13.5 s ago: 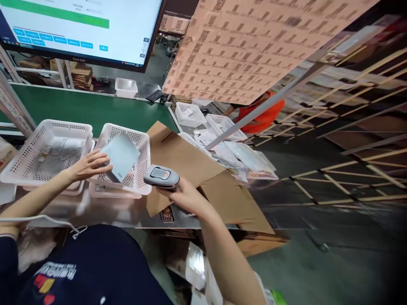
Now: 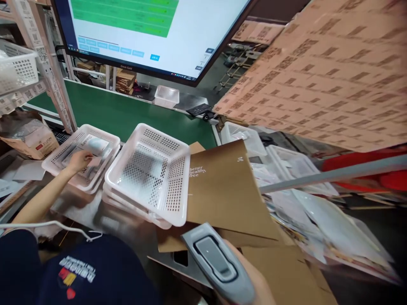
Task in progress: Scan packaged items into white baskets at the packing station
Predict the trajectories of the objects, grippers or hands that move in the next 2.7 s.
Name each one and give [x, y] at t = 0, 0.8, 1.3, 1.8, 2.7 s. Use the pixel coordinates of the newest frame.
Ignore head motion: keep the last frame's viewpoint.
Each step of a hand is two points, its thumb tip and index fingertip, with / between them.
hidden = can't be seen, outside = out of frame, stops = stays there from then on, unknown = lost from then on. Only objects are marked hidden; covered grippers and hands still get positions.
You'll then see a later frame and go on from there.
gray handheld barcode scanner: hidden [214, 248] [202, 247] [188, 245] [197, 242]
small white labeled packet: [92, 165] [157, 187] stops
pale blue-gray box: [95, 148] [95, 148] [82, 157] [100, 132] [157, 159]
left hand: [89, 160]/[93, 158] [114, 158]/[117, 145] [90, 166]/[85, 161] [80, 139]/[83, 136] [106, 154]/[102, 146]

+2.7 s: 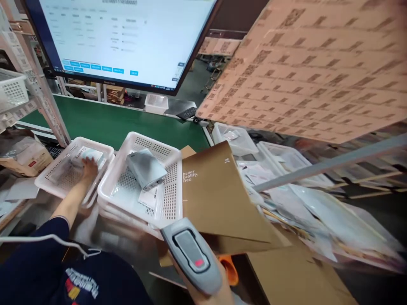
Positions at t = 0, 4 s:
gray handheld barcode scanner: [191, 252] [200, 199]
left hand: [100, 165]/[95, 158] [122, 145]/[115, 138]
right hand: [173, 252]/[173, 236] [226, 209]/[198, 183]

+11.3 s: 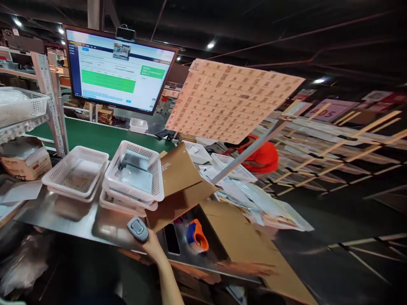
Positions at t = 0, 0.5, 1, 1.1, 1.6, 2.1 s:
gray handheld barcode scanner: [137, 228] [166, 220] [205, 209] [211, 207] [177, 179] [190, 225]
flat brown Sbeauty carton: hidden hidden hidden [223, 175] [189, 161] [187, 163]

